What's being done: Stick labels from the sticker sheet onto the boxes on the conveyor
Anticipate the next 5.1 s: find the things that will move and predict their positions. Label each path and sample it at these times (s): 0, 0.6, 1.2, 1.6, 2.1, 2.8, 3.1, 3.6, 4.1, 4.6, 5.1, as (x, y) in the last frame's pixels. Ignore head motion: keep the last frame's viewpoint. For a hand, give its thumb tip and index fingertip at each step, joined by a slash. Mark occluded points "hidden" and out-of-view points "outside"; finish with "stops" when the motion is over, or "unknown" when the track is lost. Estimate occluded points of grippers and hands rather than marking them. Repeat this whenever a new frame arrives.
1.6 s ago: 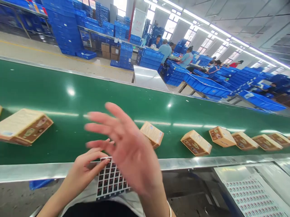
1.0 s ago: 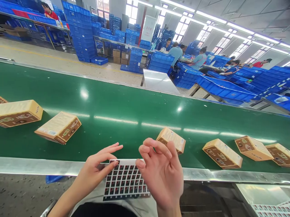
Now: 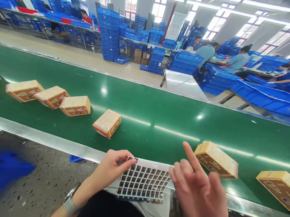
sticker sheet: (143, 181) (142, 187) (124, 186) (130, 186) (144, 186) (146, 186) (141, 188) (138, 185) (133, 181) hidden hidden
tan and brown box: (107, 123) (107, 123) (126, 134) (128, 137) (137, 140) (185, 158) stops
tan and brown box: (76, 105) (76, 105) (76, 105) (76, 105) (76, 105) (76, 105) (76, 105) (137, 123) (137, 144) (145, 146) (153, 148)
left hand: (136, 159)/(133, 168) (142, 168)/(142, 171) (130, 187)/(132, 190) (130, 170)/(136, 175) (143, 174)/(145, 180) (142, 165)/(142, 174) (142, 164)/(142, 172) (137, 170)/(136, 175) (128, 174)/(133, 179) (140, 178)/(141, 185) (149, 181)/(151, 190)
right hand: (207, 167)/(183, 147) (148, 163)/(143, 162) (130, 131)/(133, 111) (137, 127)/(137, 131) (145, 133)/(147, 136) (154, 154)/(150, 151) (145, 159)/(142, 161) (141, 119)/(151, 111) (141, 129)/(141, 121) (156, 140)/(155, 144) (161, 140)/(169, 142)

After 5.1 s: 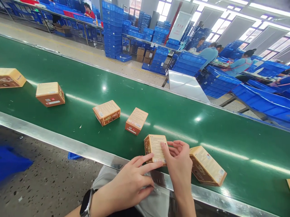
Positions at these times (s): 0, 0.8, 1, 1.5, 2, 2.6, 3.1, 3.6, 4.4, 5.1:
sticker sheet: hidden (141, 184) (141, 193) (134, 196) (136, 197) (136, 194) (140, 199) (144, 197) (156, 203) (142, 203)
tan and brown box: (156, 149) (182, 158) stops
tan and brown box: (137, 121) (137, 121) (137, 121) (137, 121) (137, 121) (137, 121) (178, 142) (182, 158) (200, 161) outside
tan and brown box: (107, 113) (107, 113) (107, 113) (107, 113) (107, 113) (107, 113) (107, 113) (107, 113) (107, 113) (174, 142)
left hand: (150, 182)/(151, 191) (136, 160)/(143, 151) (149, 167)/(147, 171) (148, 168)/(140, 174) (149, 170)/(142, 176) (141, 161)/(138, 171) (150, 196)/(144, 199) (169, 192)/(163, 189) (184, 199)/(178, 192) (154, 183)/(153, 183)
right hand: (163, 141)/(170, 143) (150, 163)/(151, 154) (146, 170)/(147, 173) (147, 175)/(143, 179) (150, 172)/(147, 180) (157, 175)/(150, 178) (175, 142)/(193, 130) (195, 153)/(188, 151) (203, 156)/(206, 162) (175, 138)/(176, 133)

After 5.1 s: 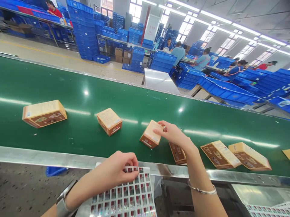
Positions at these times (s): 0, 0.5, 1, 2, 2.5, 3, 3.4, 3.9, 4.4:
sticker sheet: (125, 196) (127, 197) (135, 191) (153, 186) (149, 186) (123, 191) (131, 190) (149, 199) (152, 192)
tan and brown box: (152, 134) (154, 138) (163, 141) (176, 140) (181, 142) (231, 148) stops
tan and brown box: (109, 121) (109, 121) (109, 121) (109, 121) (109, 121) (148, 141) (156, 140) (164, 142) (171, 142)
left hand: (136, 174)/(134, 175) (136, 170)/(132, 178) (146, 174)/(145, 176) (166, 169)/(169, 176) (153, 165)/(153, 167) (130, 167)/(130, 174) (136, 168)/(136, 176) (158, 182)/(158, 185) (166, 178)/(164, 181)
right hand: (154, 130)/(155, 126) (146, 165)/(143, 165) (174, 146)/(171, 147) (183, 137)/(183, 139) (178, 125)/(178, 123) (154, 144)/(159, 134) (148, 166)/(143, 166) (174, 132)/(169, 133) (178, 136)/(175, 137)

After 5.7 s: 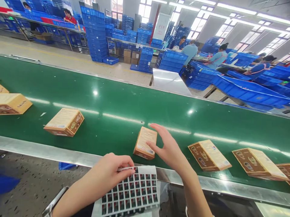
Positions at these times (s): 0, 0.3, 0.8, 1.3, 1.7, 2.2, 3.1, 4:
sticker sheet: (129, 193) (137, 197) (142, 200) (153, 191) (158, 190) (162, 193) (148, 194) (140, 191)
tan and brown box: (145, 143) (152, 143) (152, 143) (152, 143) (176, 145) (184, 145) (247, 162) (247, 162)
left hand: (133, 171)/(131, 179) (143, 175)/(140, 183) (147, 179)/(145, 190) (153, 175)/(153, 181) (161, 180)/(160, 187) (170, 180)/(167, 187) (147, 176)/(142, 179) (142, 171)/(140, 181)
right hand: (149, 141)/(149, 128) (151, 172)/(143, 169) (158, 174)/(150, 173) (186, 154)/(186, 158) (184, 140)/(181, 140) (189, 141)/(188, 144) (157, 169)/(151, 162) (156, 169)/(152, 177)

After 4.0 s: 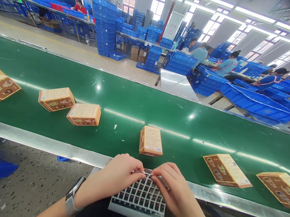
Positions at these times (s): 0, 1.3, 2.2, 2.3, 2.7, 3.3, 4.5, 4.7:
sticker sheet: (140, 194) (154, 190) (151, 188) (147, 188) (143, 185) (132, 198) (146, 205) (149, 204)
tan and brown box: (151, 141) (174, 146) (262, 176) stops
tan and brown box: (84, 115) (84, 115) (84, 115) (84, 115) (84, 115) (139, 144) (160, 149) (163, 150)
left hand: (142, 174)/(140, 183) (163, 178)/(160, 184) (148, 168)/(145, 171) (146, 167)/(141, 173) (139, 161)/(134, 168) (133, 203)/(131, 204) (149, 191)/(146, 193) (153, 192)/(149, 194)
right hand: (157, 174)/(152, 181) (178, 139)/(176, 142) (161, 167)/(157, 164) (159, 166)/(154, 166) (155, 164)/(150, 167) (139, 141)/(130, 115) (168, 144)/(168, 147) (170, 141)/(180, 140)

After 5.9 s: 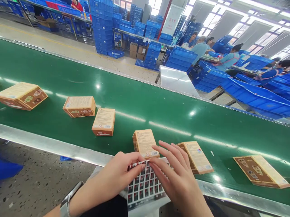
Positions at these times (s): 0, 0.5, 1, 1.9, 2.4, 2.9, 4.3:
sticker sheet: (145, 183) (151, 201) (156, 203) (158, 192) (152, 190) (162, 190) (153, 189)
tan and brown box: (145, 143) (156, 147) (162, 148) (185, 155) stops
tan and brown box: (104, 122) (104, 122) (104, 122) (104, 122) (104, 122) (161, 136) (190, 144)
tan and brown box: (80, 107) (80, 107) (80, 107) (80, 107) (80, 107) (80, 107) (138, 141)
left hand: (145, 164)/(145, 174) (143, 184)/(145, 194) (152, 186)/(153, 196) (151, 168)/(148, 176) (151, 160)/(148, 171) (158, 165)/(160, 170) (143, 164)/(134, 174)
right hand: (155, 162)/(149, 162) (166, 139)/(161, 141) (171, 143)/(170, 146) (162, 168)/(157, 157) (162, 167)/(158, 170) (168, 129)/(166, 131) (144, 139)/(141, 122)

